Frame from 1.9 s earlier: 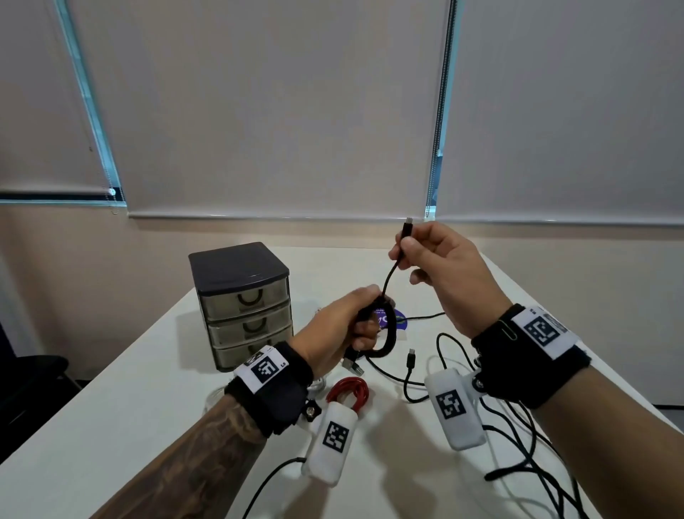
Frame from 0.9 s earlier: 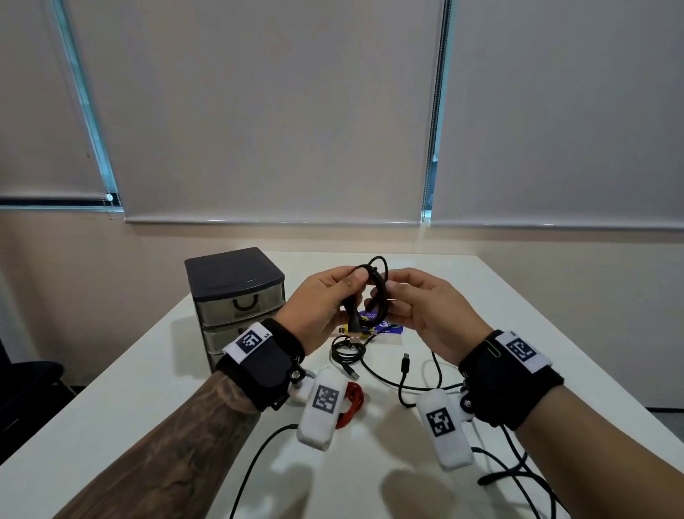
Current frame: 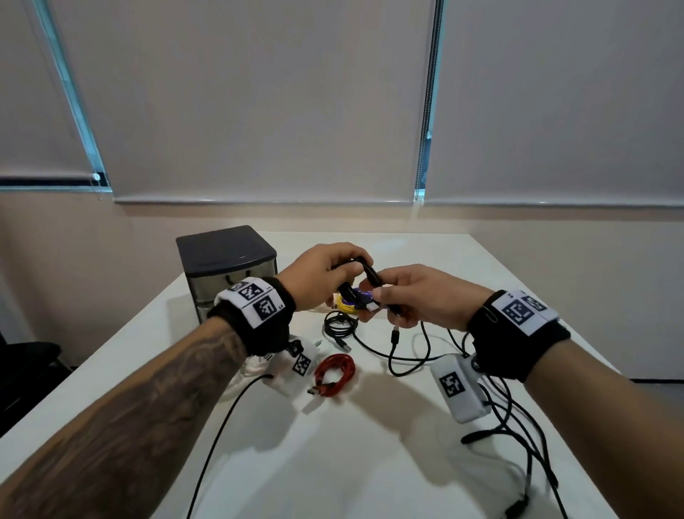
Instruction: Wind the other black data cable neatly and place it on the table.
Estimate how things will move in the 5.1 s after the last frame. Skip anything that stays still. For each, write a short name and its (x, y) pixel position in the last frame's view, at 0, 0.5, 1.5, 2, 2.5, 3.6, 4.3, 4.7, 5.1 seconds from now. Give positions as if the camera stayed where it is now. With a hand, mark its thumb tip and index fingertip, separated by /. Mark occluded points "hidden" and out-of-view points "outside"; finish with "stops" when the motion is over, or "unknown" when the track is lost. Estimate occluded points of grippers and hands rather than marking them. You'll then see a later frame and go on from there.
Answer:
short black data cable: (360, 284) (341, 294) (380, 339) stops
long black data cable: (497, 407) (467, 370) (480, 329) (460, 321) (452, 338) (430, 362) (407, 387) (412, 394) (440, 393)
left hand: (356, 264)/(369, 264) (338, 269)/(344, 270) (410, 291)/(412, 292) (453, 295)/(454, 297) (411, 292)/(416, 285) (358, 252)/(374, 249) (364, 289)/(382, 309) (348, 246)/(366, 242) (354, 253)/(365, 253)
right hand: (373, 292)/(362, 296) (373, 365)/(390, 344) (443, 278)/(425, 272) (420, 257)/(411, 245) (431, 261)/(426, 254) (391, 284)/(387, 301) (376, 280)/(385, 287) (379, 290)/(362, 296) (373, 323)/(394, 340)

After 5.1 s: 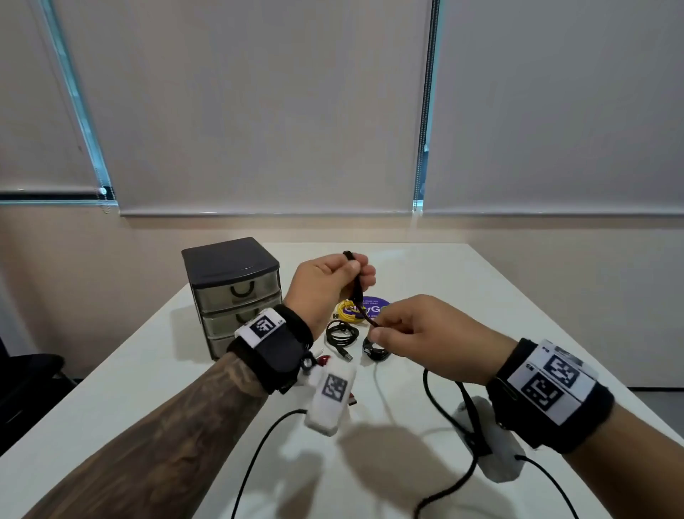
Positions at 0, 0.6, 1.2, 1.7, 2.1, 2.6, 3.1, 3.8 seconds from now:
long black data cable: (433, 391) (437, 333) (424, 365) (412, 330) (444, 326) (451, 354) (395, 296) (378, 281)
left hand: (354, 264)/(366, 264) (374, 283)/(373, 294) (361, 259)/(376, 260) (405, 327)/(380, 328) (364, 295)/(337, 305) (395, 303)/(373, 310) (391, 272)/(365, 302) (369, 255)/(384, 256)
right hand: (374, 331)/(394, 348) (399, 276)/(407, 303) (390, 321)/(410, 355) (423, 315)/(439, 325) (466, 312)/(480, 326) (401, 285)/(409, 287) (428, 266)/(446, 293) (403, 323)/(402, 335)

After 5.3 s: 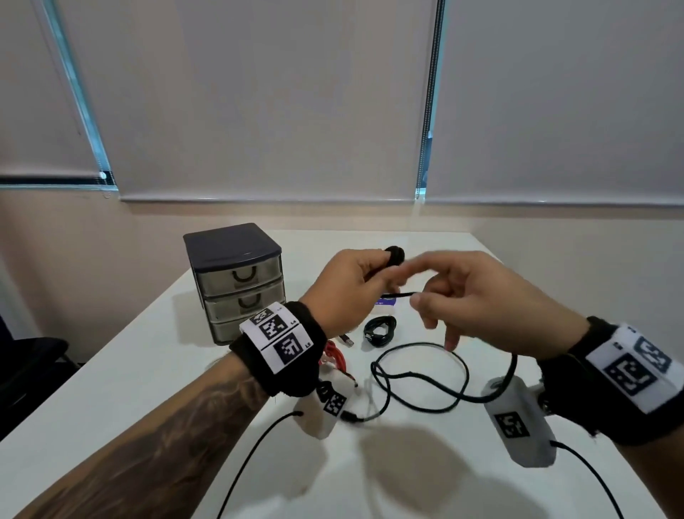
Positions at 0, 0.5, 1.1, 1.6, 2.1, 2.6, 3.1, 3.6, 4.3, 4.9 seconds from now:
long black data cable: (393, 284) (391, 285) (355, 257) (379, 299) (350, 268) (376, 311) (354, 257) (374, 294) (338, 258) (382, 289)
left hand: (394, 268)/(400, 279) (393, 257)/(398, 278) (346, 237)/(361, 232) (383, 281)/(390, 304) (337, 249)/(356, 244) (374, 297)/(387, 315) (338, 237)/(361, 231) (375, 279)/(383, 300) (321, 246)/(339, 234) (381, 286)/(374, 310)
right hand: (415, 295)/(394, 284) (430, 254)/(415, 249) (384, 322)/(402, 340) (412, 263)/(402, 264) (370, 318)/(380, 340) (393, 290)/(394, 295) (375, 311)/(372, 320) (398, 283)/(380, 284) (378, 315)/(379, 326) (390, 297)/(407, 320)

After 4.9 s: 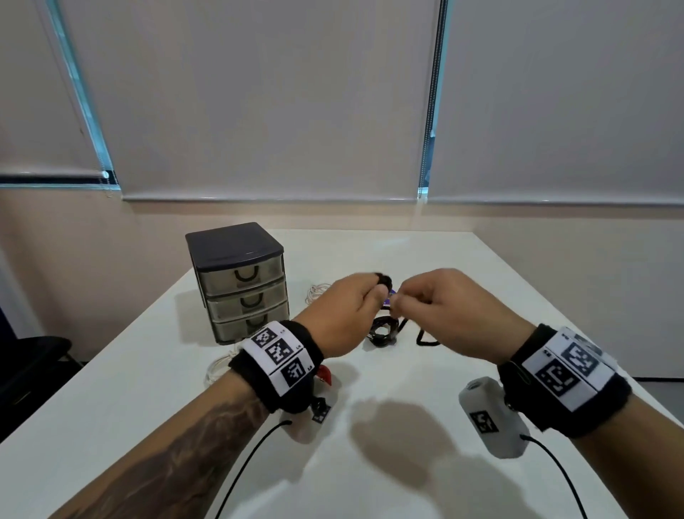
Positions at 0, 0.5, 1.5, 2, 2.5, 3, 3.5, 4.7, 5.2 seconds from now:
long black data cable: (385, 289) (370, 321) (357, 297) (364, 257) (354, 256) (361, 228) (363, 247) (369, 257) (370, 257)
left hand: (384, 286)/(377, 310) (381, 306)/(356, 329) (365, 245)/(346, 289) (354, 202)/(350, 245) (327, 219)/(340, 248) (339, 198)/(353, 226) (358, 222)/(367, 222) (360, 236)/(368, 235) (363, 236)/(367, 235)
right hand: (393, 297)/(411, 321) (456, 242)/(448, 247) (437, 250)/(445, 220) (405, 244)/(390, 231) (372, 262)/(365, 232) (380, 241)/(372, 206) (376, 238)/(354, 224) (417, 218)/(409, 229) (411, 229)/(401, 236)

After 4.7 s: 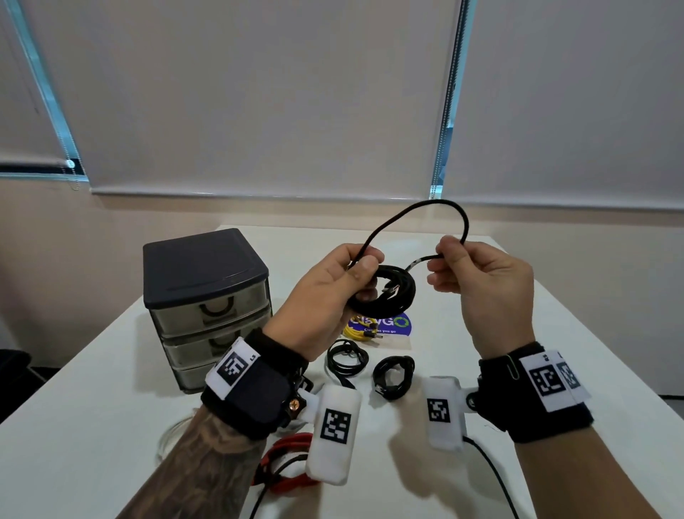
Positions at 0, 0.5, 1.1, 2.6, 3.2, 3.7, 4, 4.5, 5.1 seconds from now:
long black data cable: (383, 290) (383, 288) (368, 293) (357, 264) (366, 295) (370, 290) (380, 298) (393, 299) (385, 312)
left hand: (371, 264)/(381, 260) (375, 262)/(380, 259) (373, 268)/(378, 257) (330, 246)/(344, 253) (363, 276)/(372, 269) (360, 267)/(371, 263) (371, 271)/(379, 268) (389, 282)/(394, 271) (399, 299)/(389, 287)
right hand: (449, 238)/(437, 252) (438, 251)/(424, 259) (394, 270)/(377, 266) (363, 284)/(368, 235) (385, 286)/(359, 271) (418, 276)/(409, 274) (406, 274)/(395, 264) (396, 265)/(399, 281) (397, 274)/(393, 264)

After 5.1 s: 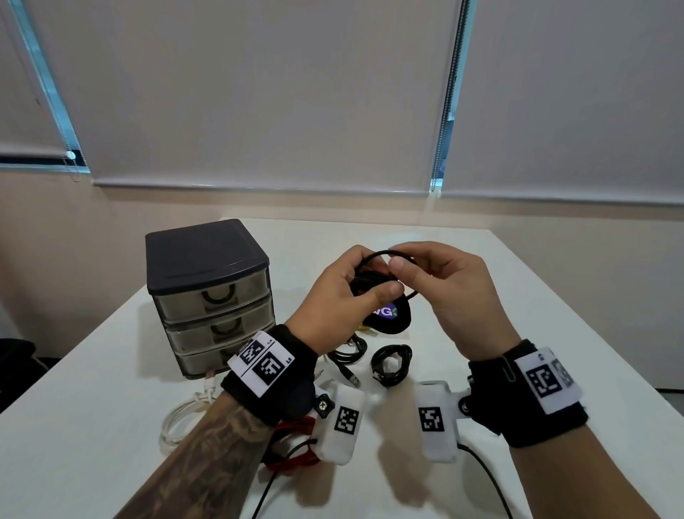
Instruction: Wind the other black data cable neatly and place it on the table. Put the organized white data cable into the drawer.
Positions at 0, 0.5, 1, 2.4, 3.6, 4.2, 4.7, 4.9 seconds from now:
long black data cable: (383, 300) (389, 307) (407, 315) (328, 265) (413, 324) (401, 353) (401, 353) hidden
coiled white data cable: (186, 418) (186, 418) (186, 418) (186, 418) (186, 418) (186, 418) (243, 440) (299, 434)
coiled white data cable: (281, 401) (281, 401) (281, 401) (281, 401) (281, 401) (281, 401) (281, 401) (326, 395)
left hand: (396, 286)/(387, 275) (386, 257)/(387, 278) (395, 286)/(411, 296) (316, 240)/(334, 231) (374, 297)/(372, 294) (279, 368)/(268, 352) (246, 439)/(256, 392) (304, 434)/(300, 393)
right hand: (395, 262)/(391, 253) (411, 252)/(405, 258) (463, 219)/(456, 225) (416, 273)/(398, 274) (431, 319)/(430, 320) (292, 424)/(290, 360) (314, 427)/(301, 380) (343, 404)/(320, 359)

